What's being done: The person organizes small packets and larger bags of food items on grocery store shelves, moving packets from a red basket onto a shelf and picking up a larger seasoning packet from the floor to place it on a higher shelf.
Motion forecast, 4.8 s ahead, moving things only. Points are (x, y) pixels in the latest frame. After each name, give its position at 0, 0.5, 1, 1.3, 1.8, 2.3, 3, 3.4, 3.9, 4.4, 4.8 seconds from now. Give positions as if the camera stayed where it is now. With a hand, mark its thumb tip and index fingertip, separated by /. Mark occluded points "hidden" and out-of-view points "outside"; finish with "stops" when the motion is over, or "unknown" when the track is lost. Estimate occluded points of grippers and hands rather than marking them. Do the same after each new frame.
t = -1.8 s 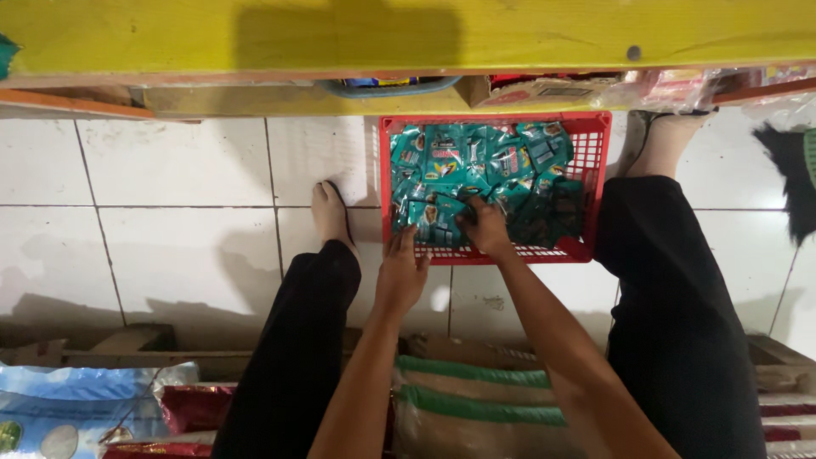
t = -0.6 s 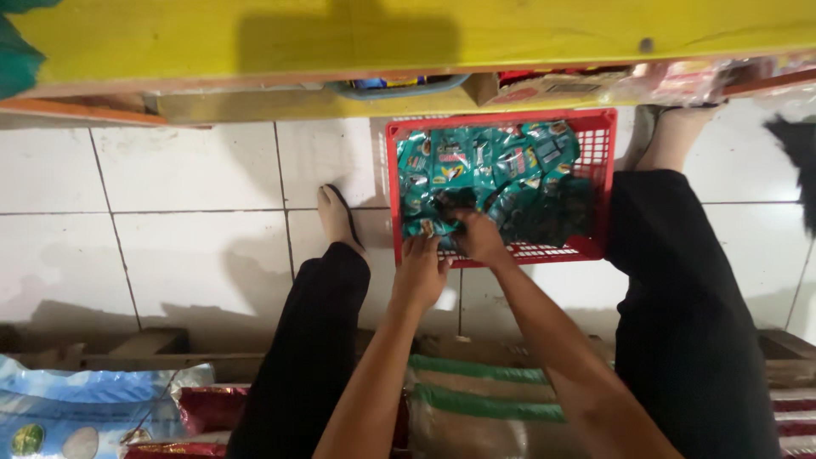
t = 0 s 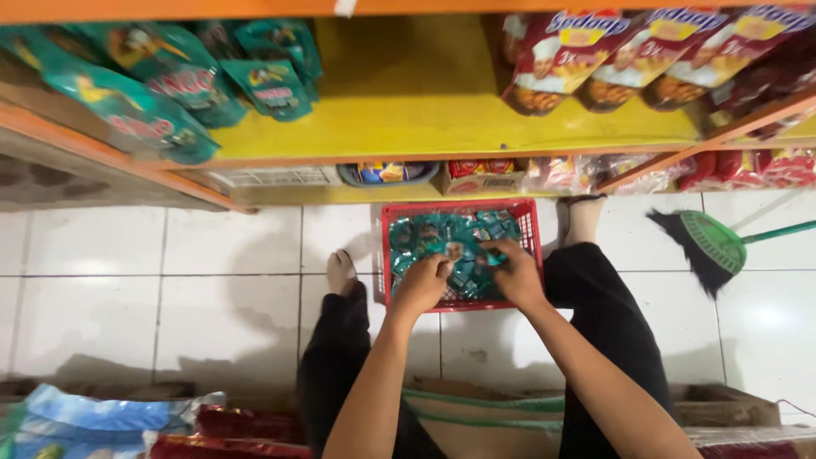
small teal Bango sauce pouch: (467, 259) (501, 250) (493, 228) (484, 220) (482, 210) (539, 213) (479, 231) (477, 222) (524, 208) (528, 203) (507, 262)
small teal Bango sauce pouch: (456, 255) (485, 251) (482, 258) (480, 249) (489, 252) (486, 255) (473, 259) (471, 259) (515, 258) (564, 182) (510, 211)
small teal Bango sauce pouch: (440, 252) (450, 257) (463, 263) (457, 253) (453, 243) (464, 229) (439, 229) (444, 240) (489, 238) (473, 225) (464, 224)
left hand: (452, 262)/(449, 258) (461, 242)/(463, 236) (474, 245)/(468, 223) (466, 241)/(452, 209) (470, 232)/(459, 202) (465, 221)/(462, 207) (445, 226)/(444, 210) (451, 223)/(465, 222) (512, 247)/(493, 200) (480, 214)/(479, 217) (472, 208)/(475, 218)
right hand: (491, 266)/(480, 243) (520, 271)/(515, 251) (510, 288)/(483, 266) (499, 285)/(494, 252) (531, 261)/(510, 211) (565, 217)/(559, 209) (491, 268)/(487, 218) (493, 248)/(489, 228) (539, 213)/(544, 210) (554, 199)/(549, 190) (520, 221)/(516, 210)

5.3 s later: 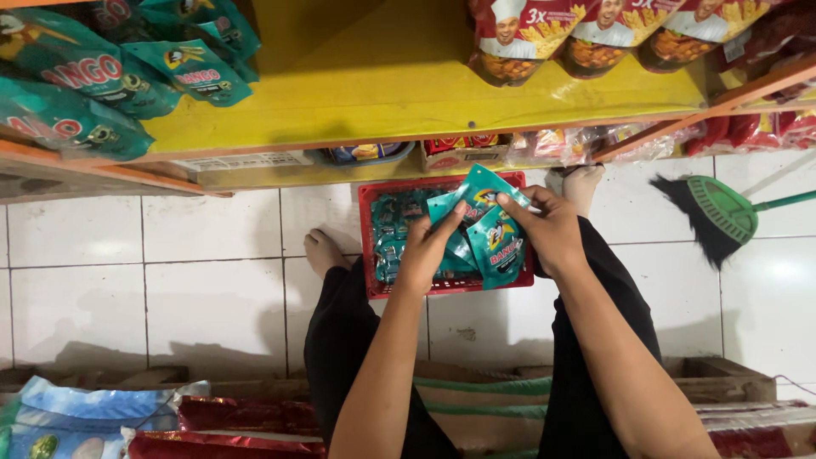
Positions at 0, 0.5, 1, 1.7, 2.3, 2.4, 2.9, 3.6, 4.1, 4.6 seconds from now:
small teal Bango sauce pouch: (498, 246) (444, 255) (23, 242) (24, 77) (64, 58) (33, 67) outside stops
small teal Bango sauce pouch: (486, 194) (439, 222) (253, 187) (205, 180) (200, 189) (202, 195) (225, 198) (204, 68) (181, 56) (181, 56)
small teal Bango sauce pouch: (449, 223) (423, 238) (260, 204) (247, 205) (243, 209) (243, 214) (244, 217) (271, 195) (279, 188) (238, 89)
left hand: (461, 210)/(468, 210) (434, 224)/(430, 211) (262, 196)/(276, 194) (255, 193)/(269, 191) (256, 199)/(261, 189) (252, 204)/(263, 196) (247, 202)/(270, 192) (262, 192)/(289, 185) (263, 185)/(288, 176) (276, 176)/(252, 157)
right hand: (503, 199)/(506, 201) (490, 222)/(503, 224) (364, 158)/(375, 156) (270, 98)/(289, 86) (272, 68)/(291, 63) (265, 74)/(284, 66) (301, 166)/(314, 179) (267, 93)/(285, 76) (294, 130)/(302, 118) (278, 102)/(278, 91)

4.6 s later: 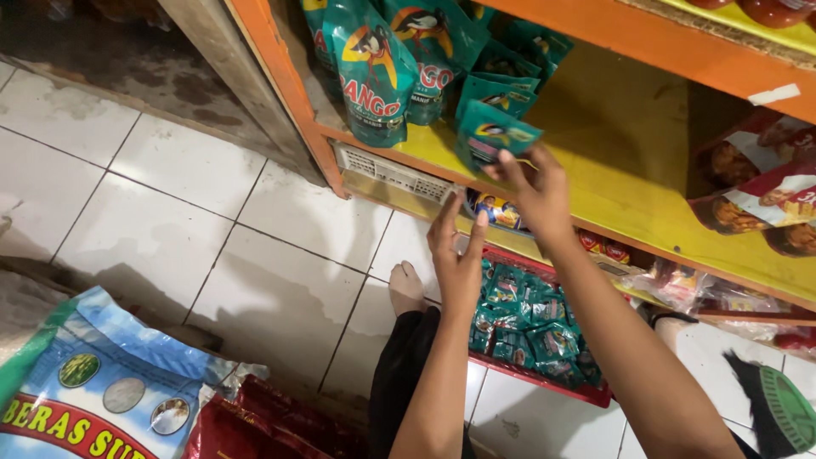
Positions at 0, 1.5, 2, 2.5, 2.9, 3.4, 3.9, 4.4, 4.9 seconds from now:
small teal Bango sauce pouch: (493, 138) (478, 129) stops
small teal Bango sauce pouch: hidden hidden (512, 301) (478, 282) (456, 270) (515, 258) (525, 289) (509, 288) (482, 275)
small teal Bango sauce pouch: hidden hidden hidden hidden (512, 286) (523, 317) (537, 309) (517, 298) (506, 284)
left hand: (485, 219)/(462, 193) (518, 312)/(516, 299) (519, 316)/(509, 271) (482, 276)/(472, 275) (453, 264)/(448, 260) (510, 261)/(508, 261) (533, 296)/(526, 290) (518, 282)/(507, 279) (494, 275)/(487, 278)
right hand: (506, 158)/(506, 149) (523, 332)/(559, 320) (527, 312)/(526, 307) (503, 306)/(503, 296) (506, 294)/(510, 294) (537, 321)/(528, 300) (556, 295)/(561, 270) (541, 299)/(542, 291) (502, 334)/(505, 334)

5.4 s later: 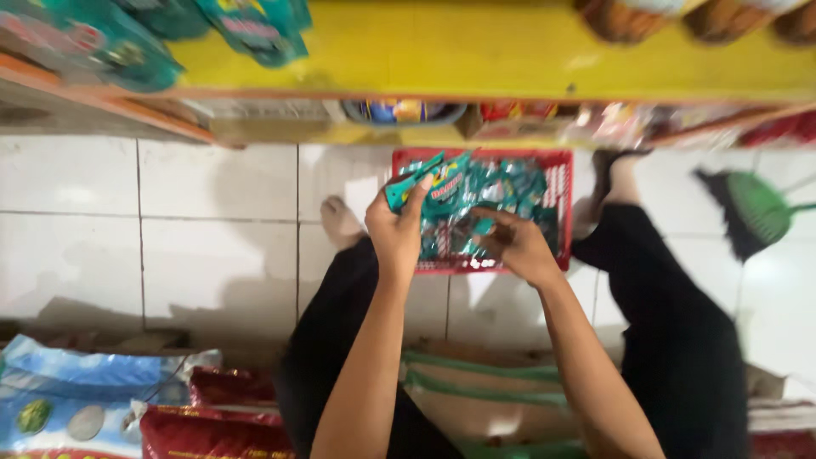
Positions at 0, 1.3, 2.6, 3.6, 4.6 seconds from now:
small teal Bango sauce pouch: (414, 187) (332, 192) (286, 158) (296, 163) (361, 14)
small teal Bango sauce pouch: (445, 189) (398, 174) (358, 140) outside outside
small teal Bango sauce pouch: (477, 229) (454, 119) outside outside outside
left hand: (426, 180)/(423, 179) (371, 154)/(376, 149) (341, 134)/(347, 131) (329, 134)/(347, 132) (346, 132)/(302, 98)
right hand: (477, 241)/(475, 211) (496, 78)/(493, 75) outside (385, 16)/outside (430, 43)/(434, 45)

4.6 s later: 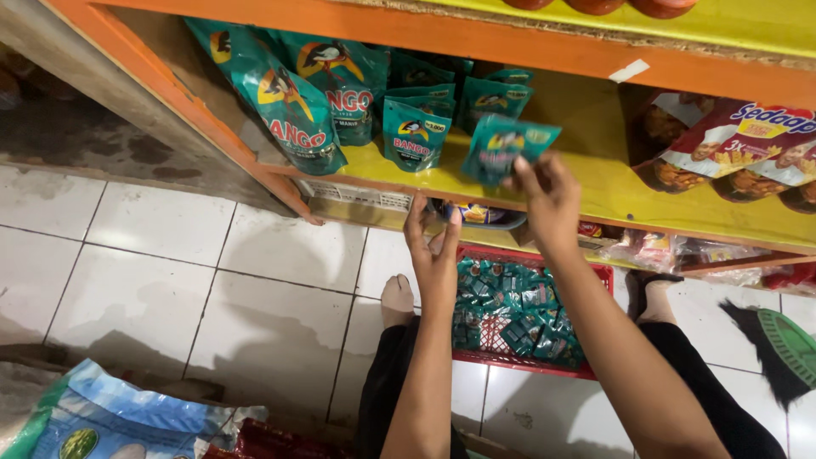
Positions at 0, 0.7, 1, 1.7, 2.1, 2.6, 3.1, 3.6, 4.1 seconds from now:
small teal Bango sauce pouch: (506, 150) (720, 196) stops
bunch of teal Bango sauce pouches: hidden hidden hidden (511, 320) (511, 319) (513, 380) outside outside outside
left hand: (457, 218)/(423, 191) (490, 248)/(483, 238) (506, 299)/(501, 287) (501, 331)/(500, 297) (501, 327)/(498, 298) (486, 393)/(490, 341) outside outside outside
right hand: (517, 169)/(519, 171) (555, 231)/(551, 224) (545, 327)/(544, 325) (524, 328)/(526, 294) (522, 323)/(519, 312) (518, 361)/(522, 354) outside outside unknown

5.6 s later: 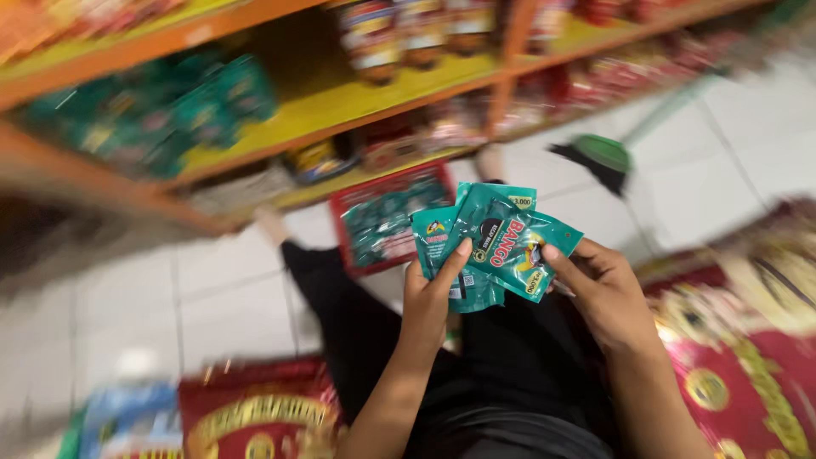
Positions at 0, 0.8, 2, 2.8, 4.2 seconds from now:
bunch of teal Bango sauce pouches: (491, 245) (343, 317) (360, 294) (379, 276) (373, 291)
left hand: (464, 246)/(472, 240) (336, 331)/(348, 313) (333, 310)/(338, 292) (337, 289)/(348, 272) (282, 306)/(284, 245)
right hand: (547, 257)/(536, 246) (374, 254)/(381, 254) (379, 265)/(369, 252) (412, 249)/(400, 223) (422, 259)/(415, 252)

